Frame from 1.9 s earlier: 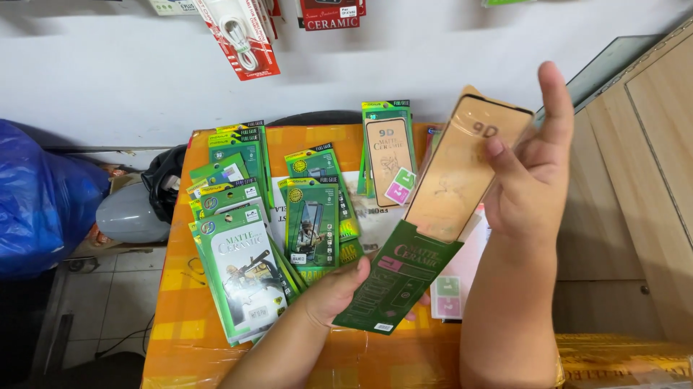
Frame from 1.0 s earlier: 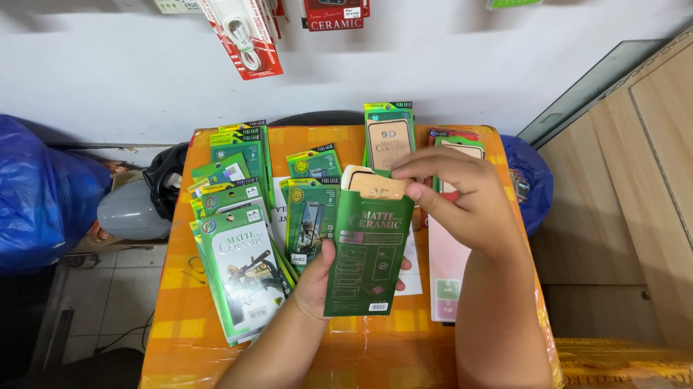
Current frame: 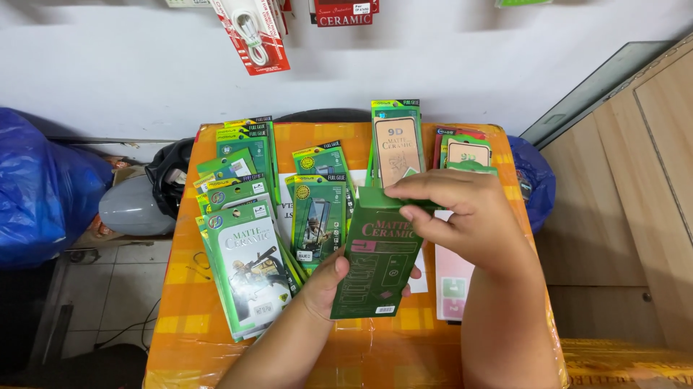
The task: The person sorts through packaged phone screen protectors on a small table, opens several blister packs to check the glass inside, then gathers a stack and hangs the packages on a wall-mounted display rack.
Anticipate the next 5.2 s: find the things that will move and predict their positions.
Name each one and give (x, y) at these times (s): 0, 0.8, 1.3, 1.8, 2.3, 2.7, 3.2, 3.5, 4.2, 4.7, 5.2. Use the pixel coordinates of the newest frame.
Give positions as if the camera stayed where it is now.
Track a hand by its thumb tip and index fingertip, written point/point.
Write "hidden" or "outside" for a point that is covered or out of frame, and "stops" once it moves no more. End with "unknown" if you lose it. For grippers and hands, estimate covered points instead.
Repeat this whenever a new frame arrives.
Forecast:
green Matte Ceramic package with white front: (379, 254) (371, 254) (355, 218) (329, 216) (319, 210) (310, 205) stops
tan 9D screen protector with pink and green wipes: (397, 153) (397, 153) (397, 153) (392, 162) (343, 224) (424, 131) (340, 344) hidden (384, 146) (396, 171) (334, 218)
green and yellow ceramic protector package: (396, 110) (396, 110) (396, 110) (397, 118) (325, 206) (339, 226) (355, 216) (359, 226) (356, 222) (362, 222) (357, 220)
left hand: (337, 260)/(401, 239) (321, 258)/(394, 228) (366, 237)/(347, 199) (380, 248)/(352, 197) (286, 225)/(353, 193) (296, 239)/(377, 209) (378, 250)/(319, 198) (382, 250)/(332, 204) (380, 243)/(317, 200) (382, 249)/(325, 202) (381, 246)/(319, 198)
right hand: (403, 213)/(393, 190) (384, 221)/(377, 197) (409, 160)/(423, 140) (383, 190)/(428, 144) (369, 236)/(372, 211) (444, 151)/(447, 134) (390, 320)/(401, 306) (411, 193)/(416, 157) (387, 186)/(415, 175) (455, 154)/(482, 121) (399, 200)/(389, 183)

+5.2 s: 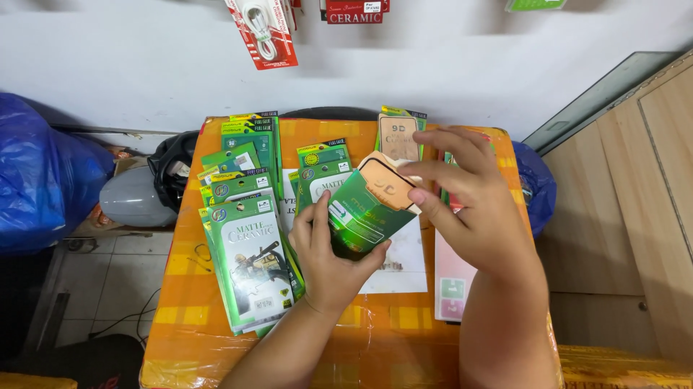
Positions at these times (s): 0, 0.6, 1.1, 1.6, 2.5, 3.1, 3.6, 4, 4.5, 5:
green and yellow ceramic protector package: (366, 214) (370, 213) (373, 215) (342, 222) (292, 205) stops
tan 9D screen protector with pink and blue wipes: (398, 140) (398, 140) (398, 140) (398, 140) (400, 145) (388, 157) (391, 137) (350, 154) (546, 197) (494, 127)
green and yellow holographic protector package: (404, 112) (404, 112) (404, 112) (404, 112) (408, 112) (390, 123) (365, 149) (320, 188) (353, 189) (351, 193)
left hand: (385, 243)/(327, 192) (386, 245)/(333, 194) (389, 248)/(339, 197) (333, 257)/(354, 204) (403, 256)/(381, 197) (405, 267)/(397, 207) (347, 232)/(330, 183) (296, 207)/(355, 183) (372, 232)/(296, 184) (375, 235)/(309, 193)
right hand: (409, 196)/(399, 179) (402, 208)/(405, 193) (394, 216)/(409, 202) (364, 224)/(361, 150) (378, 179)/(416, 142) (380, 204)/(418, 135) (373, 182)/(427, 114) (361, 197)/(379, 146) (529, 223)/(527, 204) (455, 166)/(484, 145)

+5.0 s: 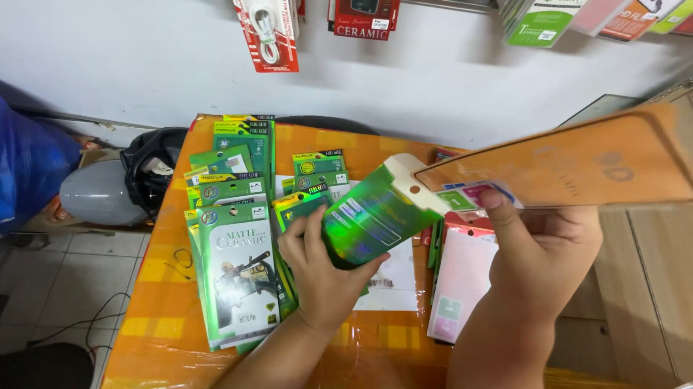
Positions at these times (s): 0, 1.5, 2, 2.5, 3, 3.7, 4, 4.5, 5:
tan 9D screen protector with pink and blue wipes: (558, 164) (523, 161) (514, 163) (454, 172) (436, 169) (433, 199) (396, 208) (386, 216) (399, 218)
green and yellow holographic protector package: (379, 214) (386, 227) (389, 236) (386, 242) (376, 242) (376, 246) (377, 245) (373, 238) (383, 235)
left hand: (385, 257)/(324, 209) (400, 265)/(337, 219) (402, 267)/(343, 215) (413, 272)/(351, 212) (414, 266)/(346, 213) (410, 269)/(343, 217) (410, 269)/(347, 217) (406, 265)/(341, 214) (398, 266)/(351, 210)
right hand: (485, 196)/(516, 177) (470, 202)/(482, 179) (475, 209)/(480, 187) (444, 210)/(441, 195) (430, 210)/(431, 194) (466, 215)/(480, 183) (424, 225)/(413, 211) (396, 246)/(387, 213) (422, 230)/(415, 196)

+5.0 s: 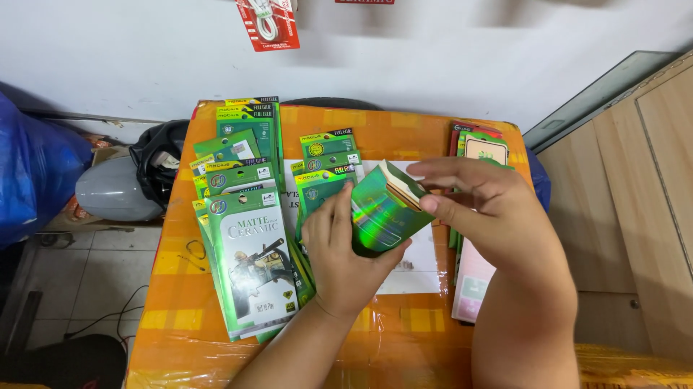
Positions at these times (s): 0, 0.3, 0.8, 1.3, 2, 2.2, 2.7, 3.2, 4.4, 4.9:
green and yellow holographic protector package: (387, 211) (388, 211) (389, 211) (363, 212) (325, 226) (336, 226) stops
screen protector in pinkish white sleeve: (472, 281) (472, 281) (472, 281) (472, 281) (472, 281) (472, 281) (472, 281) (508, 279) (426, 234) (472, 195)
red Ceramics package: (498, 203) (498, 203) (498, 203) (498, 203) (498, 203) (498, 203) (498, 203) (429, 217) (385, 178) (388, 176)
stack of red and green packages with 9D protector: (482, 144) (482, 144) (482, 144) (482, 144) (482, 144) (482, 144) (482, 144) (492, 153) hidden (429, 139)
left hand: (404, 242)/(350, 185) (406, 245)/(352, 188) (406, 242)/(352, 187) (400, 256)/(346, 176) (405, 247)/(379, 199) (401, 269)/(367, 204) (388, 235)/(437, 226) (408, 246)/(406, 198) (346, 206)/(394, 193) (377, 234)/(360, 171)
right hand: (426, 202)/(417, 166) (411, 210)/(411, 187) (409, 207)/(415, 183) (410, 232)/(392, 155) (368, 187)/(371, 175) (399, 171)/(405, 170) (499, 230)/(541, 209) (462, 209)/(469, 189) (415, 199)/(425, 174) (472, 180)/(465, 166)

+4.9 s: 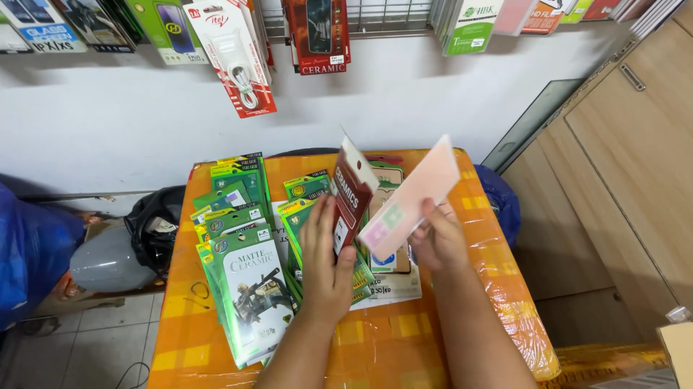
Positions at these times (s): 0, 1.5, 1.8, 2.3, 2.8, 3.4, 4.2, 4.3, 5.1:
screen protector in pinkish white sleeve: (409, 199) (457, 177) (444, 186) (459, 193) hidden hidden hidden hidden hidden
red Ceramics package: (352, 198) (383, 216) (387, 217) (396, 215) (405, 214) (392, 217) (397, 220) (398, 220) (426, 206)
left hand: (352, 248)/(333, 200) (367, 253)/(348, 218) (371, 254)/(351, 218) (375, 258)/(355, 222) (375, 258)/(358, 224) (372, 258)/(349, 208) (373, 264)/(356, 210) (373, 263)/(356, 210) (391, 254)/(351, 208)
right hand: (429, 199)/(422, 189) (468, 187)/(504, 171) (455, 195)/(455, 187) (455, 201)/(432, 203) (439, 203)/(417, 208) (421, 217)/(404, 221) (409, 225)/(416, 199) (409, 225)/(416, 199) (395, 250)/(385, 216)

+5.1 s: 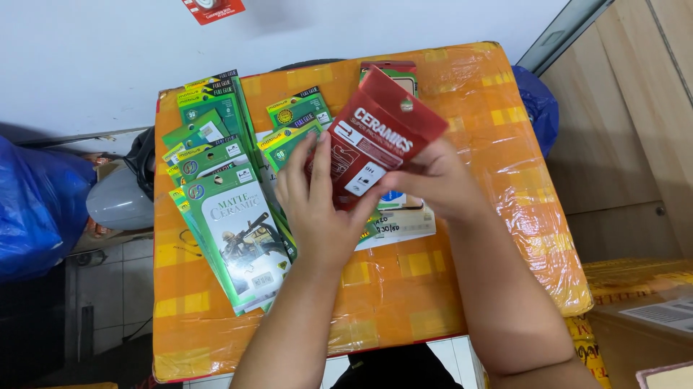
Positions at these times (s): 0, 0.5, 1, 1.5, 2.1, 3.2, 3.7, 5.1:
red Ceramics package: (370, 140) (409, 126) (452, 143) (443, 165) stops
notched 9D screen protector with blue stickers: (398, 199) (398, 199) (398, 199) (394, 159) (397, 121) (472, 69) (503, 64) (433, 84)
green package with handwritten label: (405, 218) (405, 218) (405, 218) (395, 171) (370, 131) (354, 126) (368, 145) (363, 139)
left hand: (385, 187)/(328, 135) (404, 207)/(390, 152) (400, 220)/(393, 178) (403, 223)/(396, 180) (318, 172)/(367, 153) (359, 184)/(331, 135) (352, 195)/(349, 142) (351, 193)/(336, 139)
right hand: (389, 184)/(376, 141) (425, 119)/(450, 70) (465, 128)/(487, 95) (403, 155)/(426, 142) (417, 120)/(417, 106) (492, 91)/(501, 96) (513, 86)/(519, 93) (459, 101)/(470, 68)

